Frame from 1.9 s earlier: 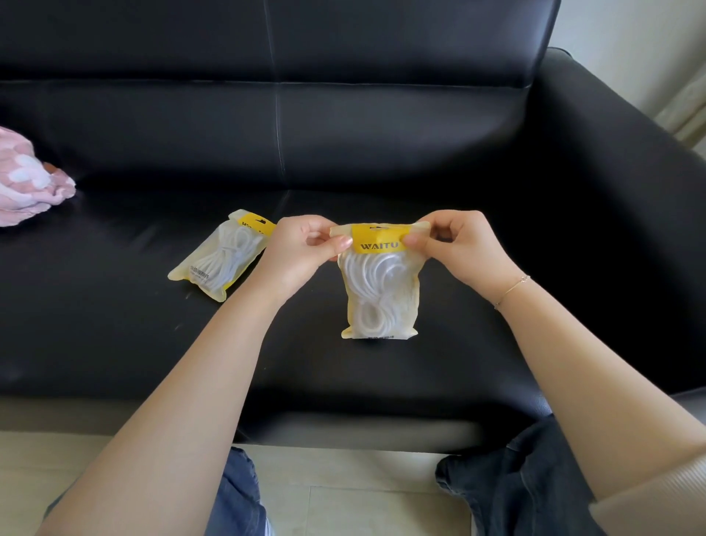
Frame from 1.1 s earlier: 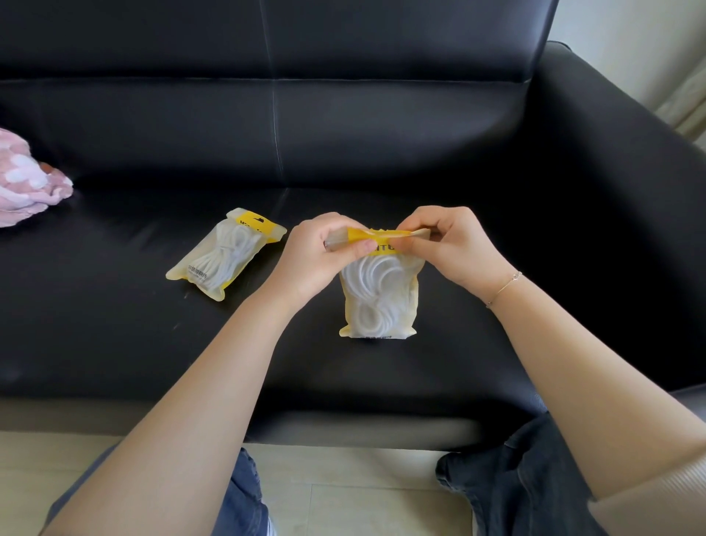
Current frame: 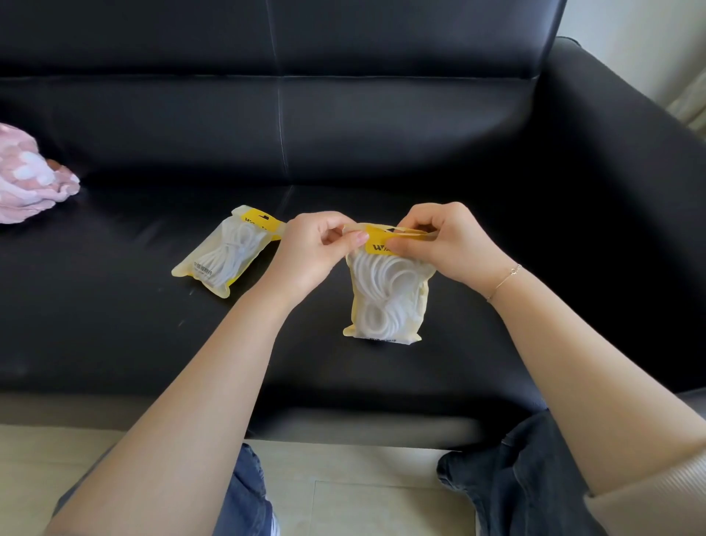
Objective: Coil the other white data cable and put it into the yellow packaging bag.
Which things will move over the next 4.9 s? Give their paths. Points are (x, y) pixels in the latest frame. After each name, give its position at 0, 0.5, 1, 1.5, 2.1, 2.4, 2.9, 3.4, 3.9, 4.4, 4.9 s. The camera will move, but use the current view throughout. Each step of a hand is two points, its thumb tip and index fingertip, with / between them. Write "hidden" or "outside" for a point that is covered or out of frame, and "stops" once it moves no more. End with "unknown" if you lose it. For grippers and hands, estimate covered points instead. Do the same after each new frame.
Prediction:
yellow bag with white cable: (388, 285) (387, 286) (384, 287) (385, 291) (378, 289) (367, 289) (355, 290) (357, 291) (377, 290) (397, 297) (521, 310)
yellow bag with white cable: (228, 252) (228, 252) (228, 252) (228, 252) (228, 252) (228, 252) (228, 252) (228, 252) (228, 252) (327, 245) (471, 272)
left hand: (363, 232)/(367, 234) (363, 238)/(353, 255) (361, 234)/(362, 236) (365, 241)/(368, 235) (360, 234)/(358, 247) (355, 229)/(356, 243) (344, 229)/(345, 234) (346, 236)/(350, 237) (303, 207)/(297, 211) (336, 264)/(308, 223) (469, 280)/(456, 253)
right hand: (385, 240)/(392, 241) (379, 245)/(389, 243) (380, 240)/(386, 242) (382, 244)/(383, 236) (374, 240)/(379, 240) (372, 239)/(379, 247) (359, 239)/(364, 244) (364, 243)/(369, 246) (392, 240)/(394, 249) (420, 257)/(421, 263) (528, 241)/(533, 226)

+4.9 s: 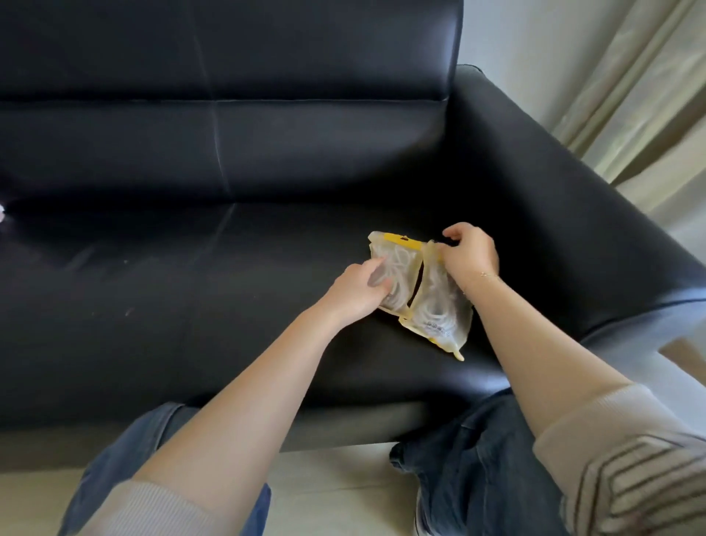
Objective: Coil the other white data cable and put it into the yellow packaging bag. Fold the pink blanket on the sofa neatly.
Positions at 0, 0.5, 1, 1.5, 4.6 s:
left hand: (390, 277)/(381, 255) (225, 282)/(245, 266) (30, 222)/(51, 204) outside unknown
right hand: (442, 240)/(447, 227) (296, 262)/(285, 252) (105, 204)/(90, 199) outside unknown

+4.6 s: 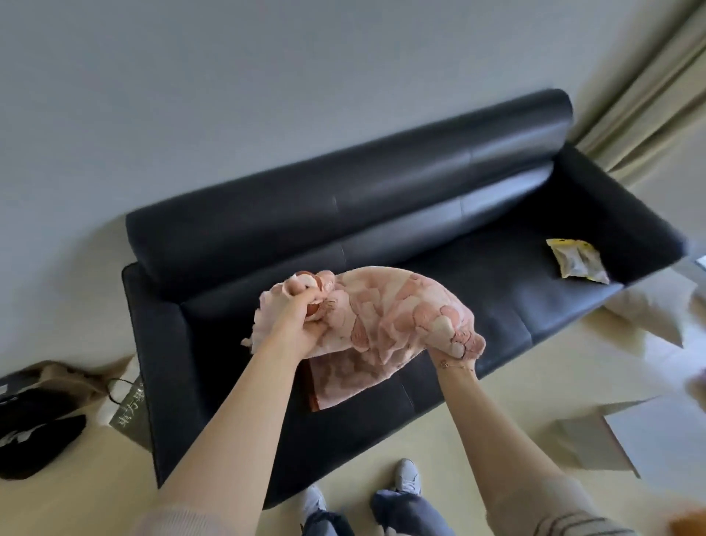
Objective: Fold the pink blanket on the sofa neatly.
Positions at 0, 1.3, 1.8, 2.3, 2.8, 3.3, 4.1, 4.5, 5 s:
pink floral blanket: hidden (392, 278) (382, 312) (381, 319) (360, 358) (358, 354) (340, 366) (341, 352) (388, 339)

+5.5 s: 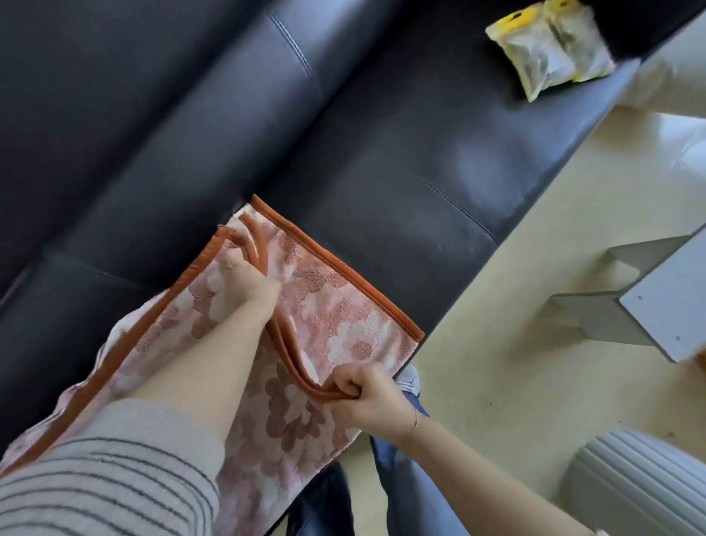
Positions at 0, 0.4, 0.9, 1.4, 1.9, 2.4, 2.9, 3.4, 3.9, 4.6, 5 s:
pink floral blanket: (265, 376) (236, 379) (284, 351) (295, 344) (312, 358) (312, 379) (289, 309) (306, 280) (322, 273) (346, 245) (345, 250)
left hand: (270, 272)/(237, 260) (135, 216)/(141, 226) (310, 223)/(279, 228) (287, 240)/(270, 242) (380, 245)/(331, 251) (320, 244)/(286, 232) (252, 79)/(205, 16) (211, 302)/(217, 291) (209, 190)/(222, 174) (253, 269)/(243, 274) (249, 282)/(236, 315)
right hand: (343, 398)/(360, 385) (364, 370)/(342, 354) (407, 345)/(411, 331) (397, 344)/(404, 341) (375, 368)/(362, 360) (403, 392)/(424, 387) (484, 299)/(477, 257) (407, 400)/(407, 378) (470, 265)/(454, 264) (407, 317)/(398, 329) (391, 344)/(392, 349)

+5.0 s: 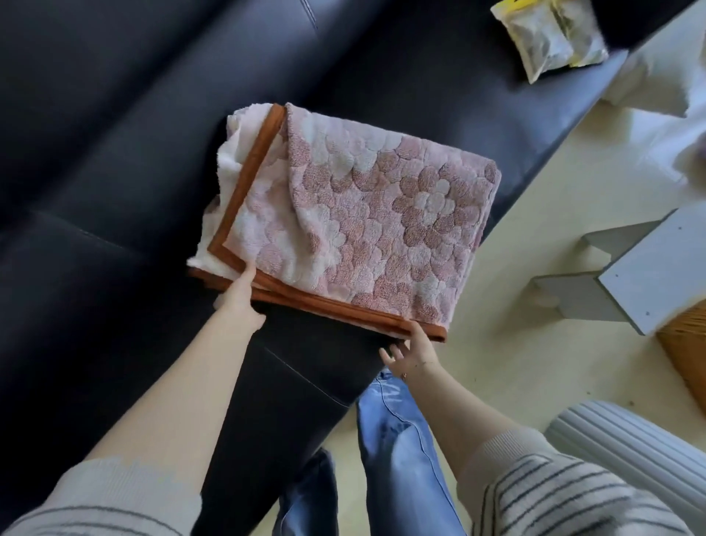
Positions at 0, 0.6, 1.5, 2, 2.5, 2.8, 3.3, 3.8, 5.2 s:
pink floral blanket: (353, 221) (315, 275) (250, 368) (270, 359) (255, 350) (258, 348) (256, 342) (254, 347) (260, 366)
left hand: (256, 251)/(237, 287) (222, 309)/(216, 309) (133, 372)/(77, 348) (219, 245)/(214, 244) (173, 218)/(173, 230) (217, 222)/(216, 240) (200, 238)/(208, 222) (143, 317)/(125, 307) (265, 463)/(279, 467)
right hand: (398, 315)/(396, 321) (346, 375)/(346, 384) (224, 357)/(215, 359) (260, 281)/(262, 263) (271, 280)/(277, 283) (236, 275)/(245, 248) (265, 260)/(282, 248) (291, 277)/(312, 254) (347, 411)/(341, 419)

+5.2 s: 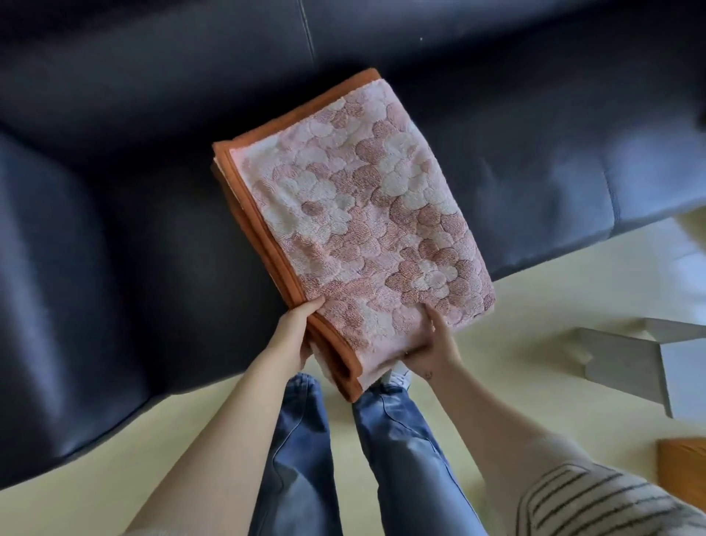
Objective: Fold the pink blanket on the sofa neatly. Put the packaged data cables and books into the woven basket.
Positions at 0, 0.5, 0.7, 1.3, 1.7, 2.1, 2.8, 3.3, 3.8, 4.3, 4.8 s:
pink floral blanket: (355, 227) (351, 227) (330, 188) (326, 188) (296, 183) (224, 210) (192, 199) (192, 199) (192, 199) hidden hidden
left hand: (329, 298)/(337, 309) (262, 284)/(247, 262) (213, 221)/(236, 217) (263, 179)/(258, 183) (200, 162)/(198, 175) (116, 193)/(87, 182) (161, 215)/(160, 195) (513, 260)/(525, 256) outside outside outside
right hand: (417, 300)/(403, 307) (405, 198)/(433, 203) (352, 123)/(349, 141) (401, 154)/(428, 148) (347, 125)/(385, 136) (280, 153)/(301, 175) (309, 206)/(308, 204) (671, 331)/(644, 308) outside outside outside

